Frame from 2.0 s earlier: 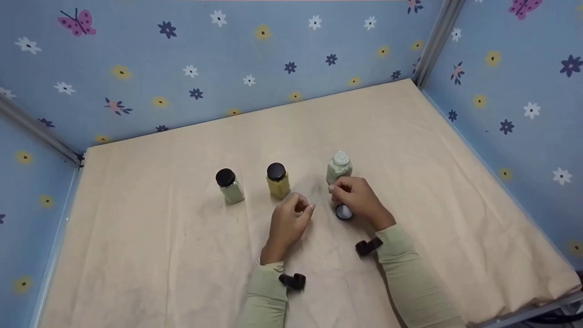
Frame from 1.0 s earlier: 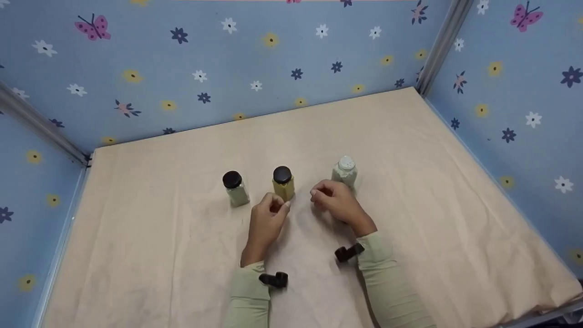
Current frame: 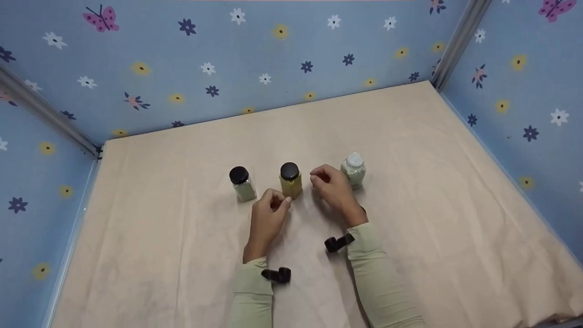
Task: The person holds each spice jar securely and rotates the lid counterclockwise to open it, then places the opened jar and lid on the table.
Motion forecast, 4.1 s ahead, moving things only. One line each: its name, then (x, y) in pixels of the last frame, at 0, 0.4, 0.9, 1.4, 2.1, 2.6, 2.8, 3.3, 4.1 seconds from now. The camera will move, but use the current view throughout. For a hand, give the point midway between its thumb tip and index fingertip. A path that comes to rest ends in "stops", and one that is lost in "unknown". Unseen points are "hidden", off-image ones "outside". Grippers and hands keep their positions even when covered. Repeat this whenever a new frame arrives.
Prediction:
left hand: (280, 197) (279, 195) (279, 196) (275, 191) (266, 180) (272, 181) (273, 181) (276, 179) (277, 168)
right hand: (304, 173) (295, 173) (291, 176) stops

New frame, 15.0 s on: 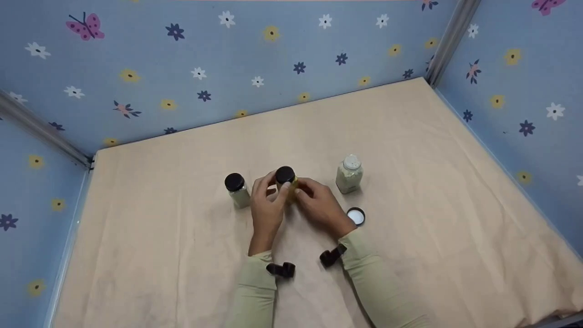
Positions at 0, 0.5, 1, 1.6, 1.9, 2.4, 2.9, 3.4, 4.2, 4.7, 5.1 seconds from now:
black lid of the yellow spice jar: (284, 175) (284, 174) (282, 175) (277, 177) (276, 181) (277, 188) (274, 200) (279, 203) (279, 205) stops
left hand: (277, 173) (276, 172) (274, 173) (270, 175) (268, 178) (269, 186) (266, 197) (273, 200) (273, 201) (276, 203) (278, 204)

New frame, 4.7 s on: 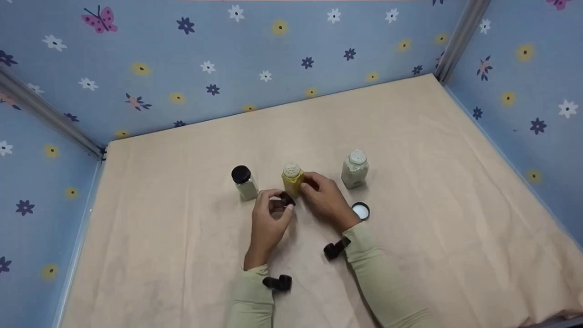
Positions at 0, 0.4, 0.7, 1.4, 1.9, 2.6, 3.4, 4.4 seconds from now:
black lid of the yellow spice jar: (286, 199) (287, 200) (287, 200) (290, 203) (295, 207) (298, 212) (302, 216) (305, 218)
left hand: (281, 195) (283, 197) (284, 195) (287, 195) (293, 199) (294, 206) (297, 211) (300, 214)

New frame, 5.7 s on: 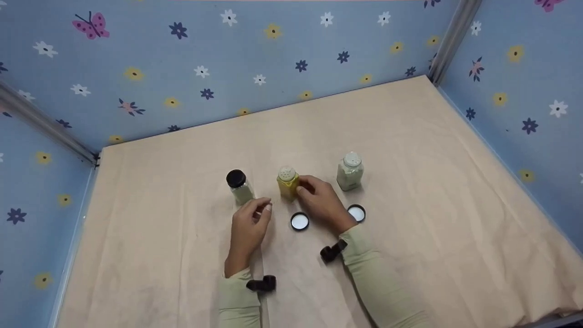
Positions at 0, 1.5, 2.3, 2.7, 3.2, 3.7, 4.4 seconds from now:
left hand: (265, 200) (231, 199) (225, 193) (230, 193) (230, 192) stops
right hand: (290, 179) (290, 180) (293, 186) (286, 193) (277, 198) (261, 204) (251, 195)

